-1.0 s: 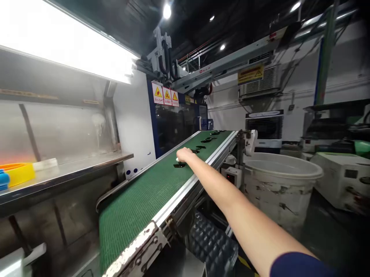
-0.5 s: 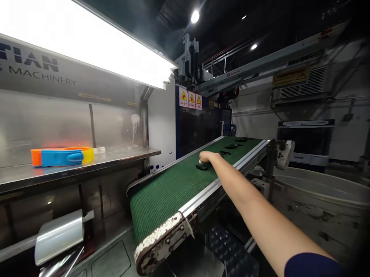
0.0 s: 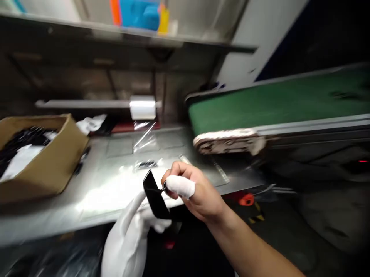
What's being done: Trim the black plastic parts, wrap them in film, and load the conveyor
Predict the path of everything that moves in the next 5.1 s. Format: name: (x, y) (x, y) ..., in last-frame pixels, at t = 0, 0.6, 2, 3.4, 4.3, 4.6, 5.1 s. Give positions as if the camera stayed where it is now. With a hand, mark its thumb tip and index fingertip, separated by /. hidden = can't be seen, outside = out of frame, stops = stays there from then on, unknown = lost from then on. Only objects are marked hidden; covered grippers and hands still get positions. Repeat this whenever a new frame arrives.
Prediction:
black trapezoid plastic part: (156, 196) (146, 225) (164, 233) outside (139, 217) (143, 219) (147, 231)
cream utility knife: (187, 162) (187, 162) (187, 162) (187, 162) (186, 166) (165, 199) (160, 225)
right hand: (169, 175)/(179, 178) (154, 212)/(160, 214) (177, 227)/(171, 210) (125, 182)/(112, 177) (194, 171)/(186, 164) (172, 203)/(159, 196) (166, 270)/(158, 232)

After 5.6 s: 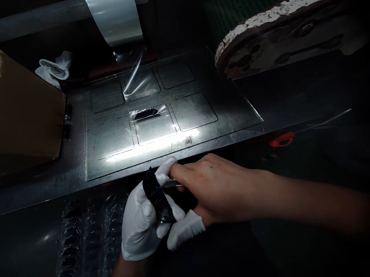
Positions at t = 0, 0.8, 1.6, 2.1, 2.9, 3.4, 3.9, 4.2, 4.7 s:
black trapezoid plastic part: (158, 196) (161, 192) (165, 187) (179, 179) (185, 186) (182, 198) (155, 185) (157, 184) (162, 183)
cream utility knife: (175, 184) (177, 183) (182, 191) (204, 153) (190, 164) (188, 172) (188, 178) (184, 180) (187, 183)
left hand: (147, 201)/(166, 174) (150, 194)/(172, 177) (158, 184)/(174, 167) (177, 178)/(184, 167) (187, 184)/(192, 177) (186, 191)/(193, 188) (154, 184)/(156, 174) (157, 182)/(158, 171) (162, 182)/(161, 171)
right hand: (186, 222)/(172, 182) (180, 212)/(178, 182) (178, 216)/(191, 191) (216, 157)/(196, 148) (208, 164)/(187, 157) (198, 170)/(189, 169) (208, 172)/(183, 171) (203, 177)/(187, 178) (207, 178)/(195, 180)

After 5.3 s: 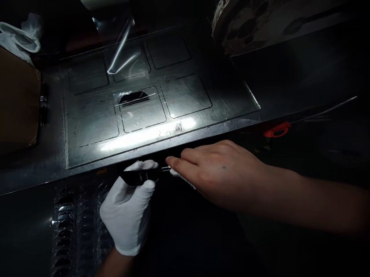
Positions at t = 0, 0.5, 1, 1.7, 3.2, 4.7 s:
black trapezoid plastic part: (139, 177) (142, 173) (155, 171) (194, 162) hidden (189, 126)
black trapezoid plastic part: (134, 98) (134, 98) (134, 98) (134, 98) (134, 98) (142, 96)
cream utility knife: (169, 168) (180, 140) (215, 91) stops
red air blow gun: (277, 131) (277, 131) (277, 131) hidden (305, 164) (277, 129)
left hand: (154, 175)/(141, 163) (148, 173)/(141, 160) (150, 172)/(152, 157) (200, 161)/(197, 157) (172, 162)/(168, 158) (132, 98)/(137, 101)
right hand: (185, 168)/(174, 164) (201, 141)/(174, 133) (220, 157)/(214, 146) unknown

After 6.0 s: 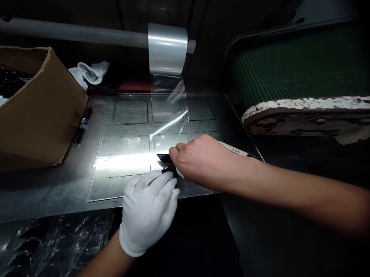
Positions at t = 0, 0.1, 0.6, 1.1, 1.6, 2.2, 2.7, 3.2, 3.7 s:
black trapezoid plastic part: (165, 158) (163, 159) (185, 141) (161, 157) (168, 156) stops
cream utility knife: (235, 150) (235, 150) (235, 150) (235, 150) (216, 144) (227, 150) (187, 155) (180, 169) (222, 152)
left hand: (174, 189)/(178, 179) (174, 188)/(178, 179) (174, 187)/(177, 179) (173, 186)/(177, 181) (172, 186)/(176, 181) (156, 175)/(156, 162) (156, 164)/(157, 156) (153, 166)/(157, 159) (155, 170)/(160, 162)
right hand: (189, 155)/(184, 161) (186, 156)/(182, 161) (200, 150)/(195, 148) (181, 154)/(179, 159) (209, 160)/(207, 157) (246, 160)/(232, 146) (202, 159)/(185, 150) (193, 157)/(169, 158) (246, 159)/(226, 146)

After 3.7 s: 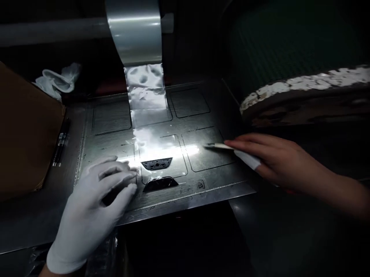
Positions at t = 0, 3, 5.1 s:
black trapezoid plastic part: (161, 184) outside hidden
cream utility knife: (223, 146) (228, 141) (228, 141)
left hand: (138, 185)/(142, 176) outside (149, 169)/(162, 161)
right hand: (250, 156)/(224, 143) (177, 200)/(176, 197) (181, 196)/(180, 190)

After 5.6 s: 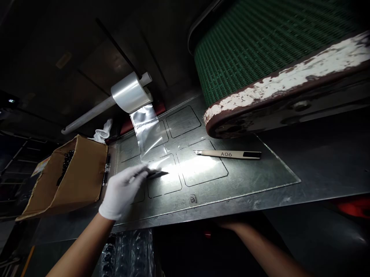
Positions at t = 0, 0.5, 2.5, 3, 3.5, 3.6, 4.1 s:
black trapezoid plastic part: (157, 174) (164, 167) hidden hidden hidden hidden (150, 210)
black plastic part with sprue: hidden hidden hidden hidden (127, 266) (139, 258) (159, 255)
roll of clear film: (131, 92) (131, 93) (136, 98) stops
left hand: (143, 174)/(147, 164) (153, 174)/(163, 167) unknown

